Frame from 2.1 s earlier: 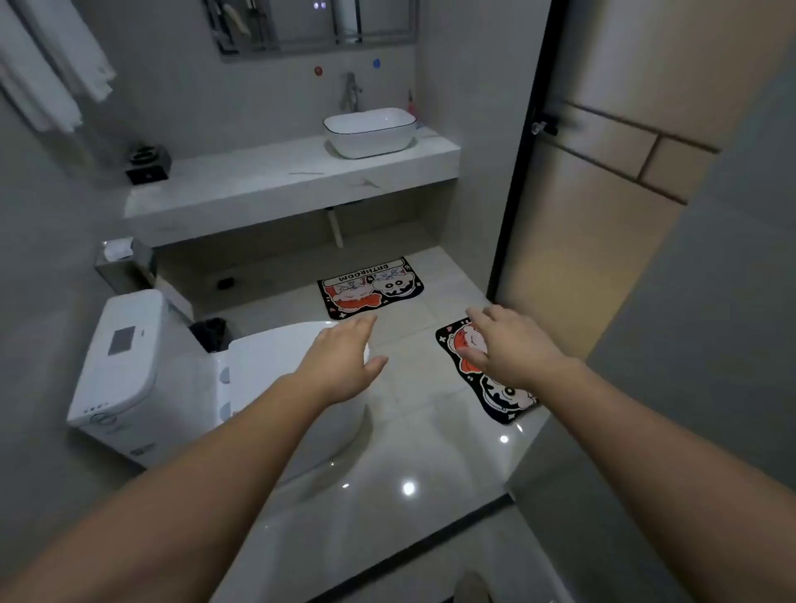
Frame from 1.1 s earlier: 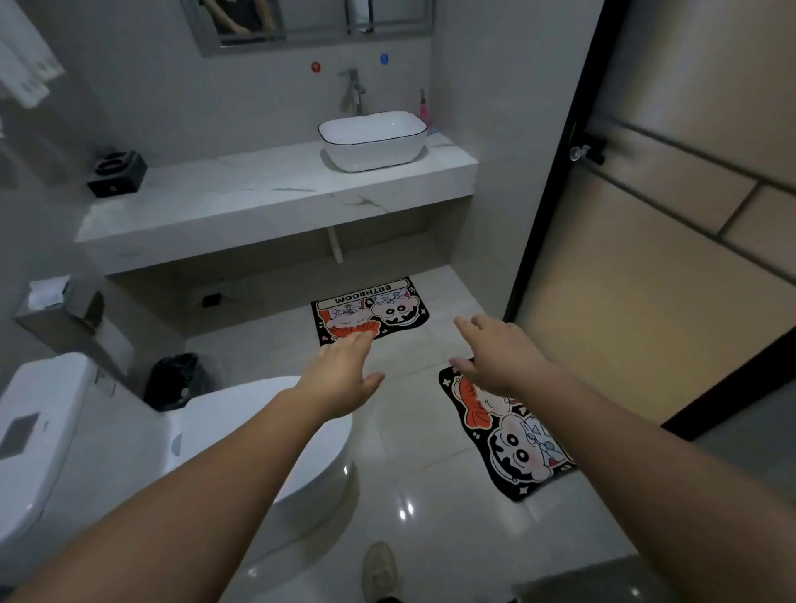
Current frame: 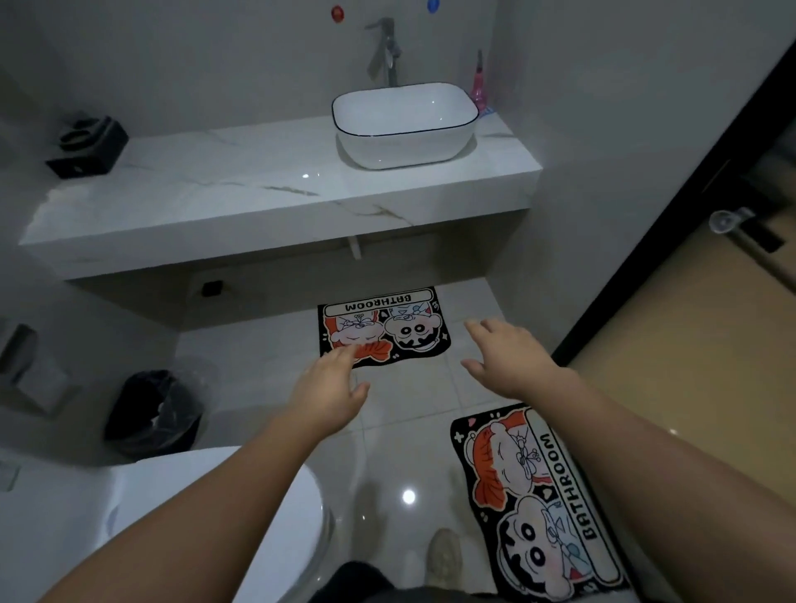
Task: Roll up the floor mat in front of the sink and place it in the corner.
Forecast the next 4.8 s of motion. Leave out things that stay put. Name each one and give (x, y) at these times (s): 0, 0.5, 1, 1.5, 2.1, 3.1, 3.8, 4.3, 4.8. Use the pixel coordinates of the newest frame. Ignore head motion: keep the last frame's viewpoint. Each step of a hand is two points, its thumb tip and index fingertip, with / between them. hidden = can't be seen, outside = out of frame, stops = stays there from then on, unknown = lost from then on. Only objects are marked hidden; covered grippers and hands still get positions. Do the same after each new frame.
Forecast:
black cartoon bathroom mat: (383, 327) (383, 327) (383, 327) (383, 327) (383, 327) (383, 327) (381, 334) (384, 326) (392, 313)
left hand: (369, 377)/(356, 339) (350, 315)/(336, 287) (336, 251)/(333, 234) (356, 256)/(352, 240) (358, 280)/(355, 265) (383, 318)/(390, 306) (385, 315)/(396, 303) (388, 300)/(394, 284) (385, 281)/(388, 277)
right hand: (462, 355)/(465, 314) (437, 295)/(438, 264) (396, 235)/(401, 217) (397, 246)/(395, 233) (385, 269)/(384, 257) (413, 326)/(419, 314) (430, 327)/(435, 323) (423, 304)/(419, 289) (401, 283)/(396, 269)

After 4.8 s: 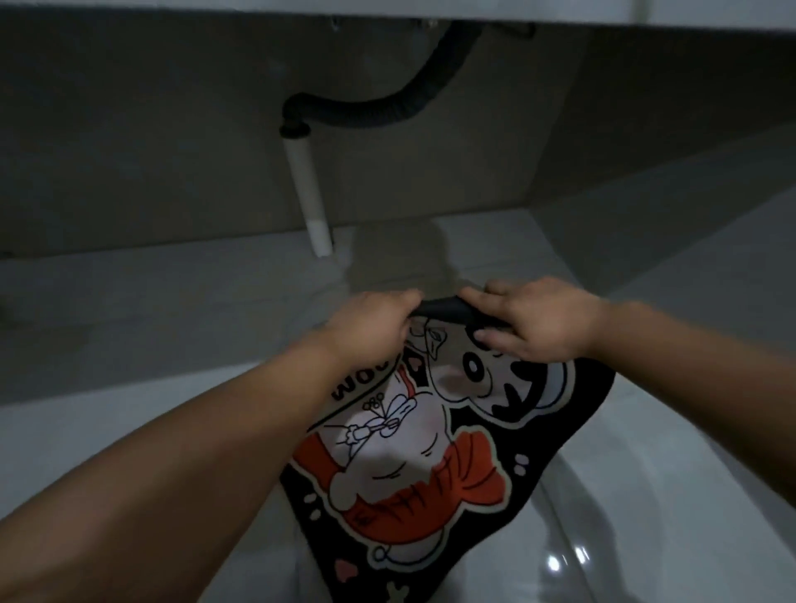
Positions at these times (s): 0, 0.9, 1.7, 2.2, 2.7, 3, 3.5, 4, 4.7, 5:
black cartoon bathroom mat: (429, 416) (403, 410) (401, 410) (403, 410) (399, 411) (399, 410) (394, 407) (388, 400) (379, 387) (381, 387)
left hand: (411, 315)/(417, 302) (358, 319)/(388, 289) (342, 319)/(373, 294) (333, 317)/(363, 302) (323, 323)/(344, 313) (332, 320)/(352, 308) (332, 325)/(338, 307) (350, 320)/(356, 303) (357, 338)/(352, 317) (362, 335)/(359, 318)
right hand: (476, 325)/(452, 276) (457, 321)/(409, 280) (467, 334)/(439, 308) (471, 318)/(462, 306) (481, 337)/(458, 318) (464, 320)/(454, 305) (463, 333)/(430, 316) (436, 335)/(414, 302) (406, 321)/(404, 305) (402, 333)/(403, 311)

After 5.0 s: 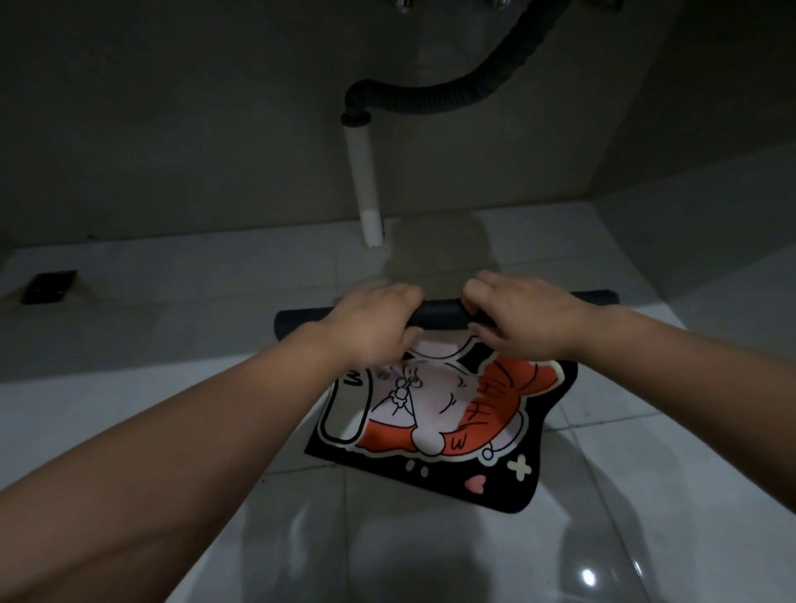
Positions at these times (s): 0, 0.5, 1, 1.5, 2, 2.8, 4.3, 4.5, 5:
black cartoon bathroom mat: (438, 379) (445, 369) (434, 351) (421, 337) (407, 344) (431, 337) (413, 325) (423, 330) (405, 318)
left hand: (423, 325)/(419, 308) (419, 349)/(420, 292) (426, 325)/(419, 293) (416, 316)/(411, 291) (388, 317)/(396, 300) (407, 349)/(405, 316) (400, 333)/(405, 302) (403, 337)/(408, 303) (402, 325)/(403, 300)
right hand: (466, 325)/(468, 302) (470, 316)/(454, 303) (466, 322)/(462, 310) (459, 333)/(456, 314) (458, 342)/(456, 323) (467, 319)/(460, 305) (464, 344)/(455, 313) stops

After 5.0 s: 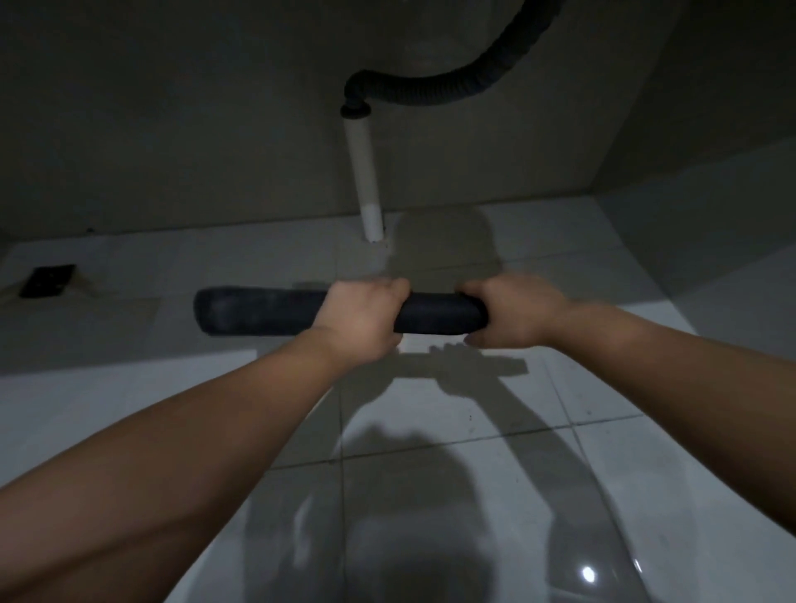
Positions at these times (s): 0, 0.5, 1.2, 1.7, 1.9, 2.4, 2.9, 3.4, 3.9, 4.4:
black cartoon bathroom mat: (404, 312) (420, 315) (461, 280) (465, 308) (457, 303) (450, 312) (450, 317) (499, 323) (537, 326) (557, 359)
left hand: (401, 320)/(402, 294) (410, 333)/(410, 303) (441, 337)/(424, 306) (488, 352)/(465, 302) (481, 340)/(452, 295) (477, 317)/(440, 275) (481, 299)/(454, 258) (479, 347)/(487, 298) (470, 354)/(483, 306) (518, 392)/(529, 363)
right hand: (467, 335)/(458, 306) (478, 319)/(466, 293) (501, 241)/(532, 197) (468, 211)/(457, 176) (463, 178)/(440, 158) (450, 225)/(444, 203) (453, 257)/(450, 207) (600, 262)/(606, 218) (629, 230)/(602, 260) (697, 329)/(656, 268)

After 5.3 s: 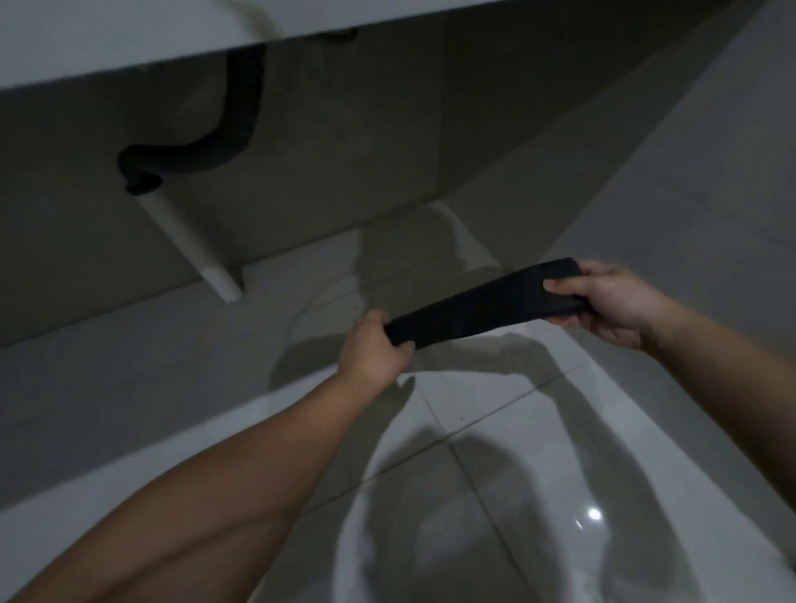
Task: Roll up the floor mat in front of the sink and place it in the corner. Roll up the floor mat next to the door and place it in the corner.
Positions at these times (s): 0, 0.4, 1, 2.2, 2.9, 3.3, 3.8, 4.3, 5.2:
black cartoon bathroom mat: (460, 313) (506, 265) (517, 273) (513, 267) (509, 264) (509, 264) hidden hidden hidden
left hand: (412, 342)/(386, 322) (514, 265)/(521, 273) (519, 288)/(517, 288) (522, 323)/(521, 304) (687, 462)/(711, 458) outside outside unknown
right hand: (542, 286)/(536, 273) (571, 282)/(568, 273) (536, 317)/(550, 319) (557, 346)/(557, 337) (788, 590)/(784, 569) outside unknown

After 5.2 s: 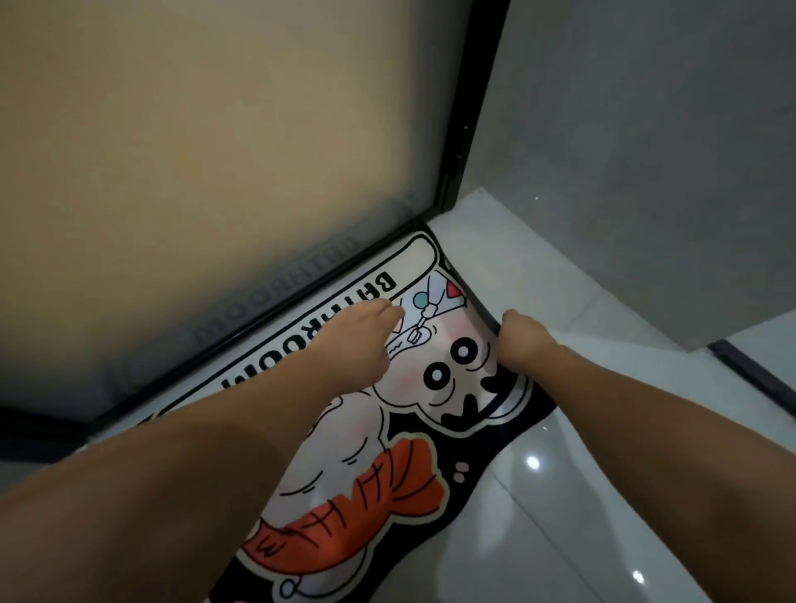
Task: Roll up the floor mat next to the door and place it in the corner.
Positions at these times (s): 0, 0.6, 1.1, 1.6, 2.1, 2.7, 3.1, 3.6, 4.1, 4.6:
black cartoon bathroom mat: (367, 410) (429, 391) (419, 396) (421, 392) (419, 393) (416, 398) (423, 393) (419, 391) (419, 385) (439, 372)
left hand: (381, 342)/(403, 303) (401, 264)/(414, 256) (335, 286)/(362, 279) (364, 295)/(370, 272) (345, 277)/(383, 259) (362, 300)/(369, 290) (351, 277)/(392, 251) (363, 296)/(382, 270) (364, 326)/(371, 298) (392, 339)/(399, 311)
right hand: (504, 343)/(507, 333) (498, 285)/(488, 219) (527, 283)/(444, 241) (506, 308)/(464, 256) (514, 296)/(494, 284) (495, 305)/(486, 275) (462, 314)/(468, 250) (482, 304)/(485, 296) (468, 331)/(456, 276) (480, 315)/(463, 278)

